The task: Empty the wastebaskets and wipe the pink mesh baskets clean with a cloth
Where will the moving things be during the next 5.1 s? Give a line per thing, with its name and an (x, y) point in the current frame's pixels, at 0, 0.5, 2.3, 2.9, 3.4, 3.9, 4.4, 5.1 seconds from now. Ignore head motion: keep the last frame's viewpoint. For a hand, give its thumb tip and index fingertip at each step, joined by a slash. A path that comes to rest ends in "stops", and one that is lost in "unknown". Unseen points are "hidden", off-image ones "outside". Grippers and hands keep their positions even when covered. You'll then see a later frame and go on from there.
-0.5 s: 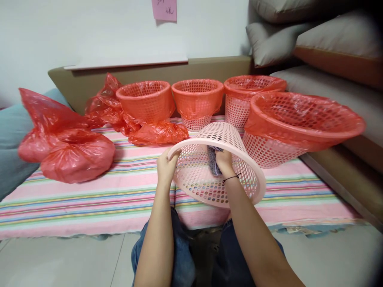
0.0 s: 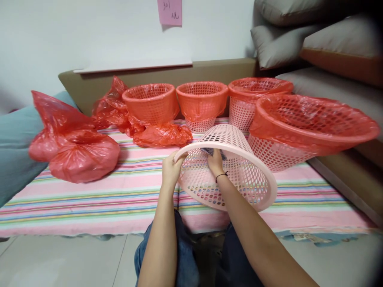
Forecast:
gray cleaning cloth: (212, 153) (206, 151) (219, 164) hidden hidden (202, 160) (197, 189) hidden
left hand: (186, 155)/(188, 154) (185, 155)/(187, 154) (180, 154)/(180, 151) (184, 155)/(187, 155) (186, 157)/(187, 157) (183, 155)/(186, 155) stops
right hand: (205, 152)/(209, 141) (201, 155)/(201, 144) (220, 150)/(217, 145) unknown

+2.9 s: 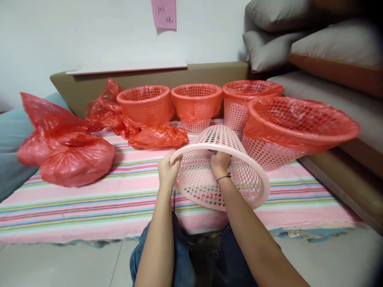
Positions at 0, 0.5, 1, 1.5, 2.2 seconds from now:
gray cleaning cloth: hidden hidden (198, 161) (193, 190) hidden

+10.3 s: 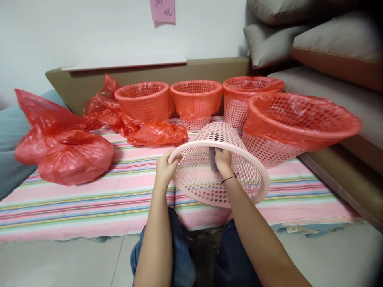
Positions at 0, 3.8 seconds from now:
pink mesh wastebasket without liner: (219, 163) (211, 158)
left hand: (180, 156)/(181, 153) (173, 156)/(172, 161)

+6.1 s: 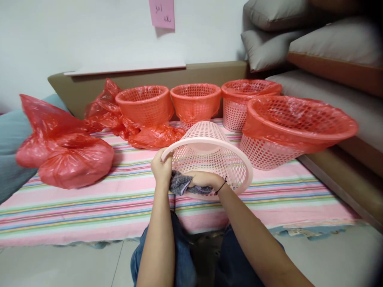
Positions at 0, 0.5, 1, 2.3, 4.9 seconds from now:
pink mesh wastebasket without liner: (207, 159) (210, 159) (215, 161) (224, 166) (220, 165)
gray cleaning cloth: (186, 184) (198, 172) (210, 161) hidden hidden
left hand: (172, 153)/(173, 151) (175, 155)/(176, 152) (180, 166)/(182, 154) (184, 157)/(185, 156) (185, 162)/(183, 153)

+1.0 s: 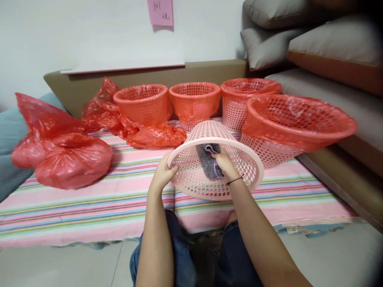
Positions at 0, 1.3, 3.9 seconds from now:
pink mesh wastebasket without liner: (214, 160) (223, 166) (219, 164)
left hand: (179, 166)/(181, 153) (183, 157)/(184, 156) (184, 162)/(182, 152)

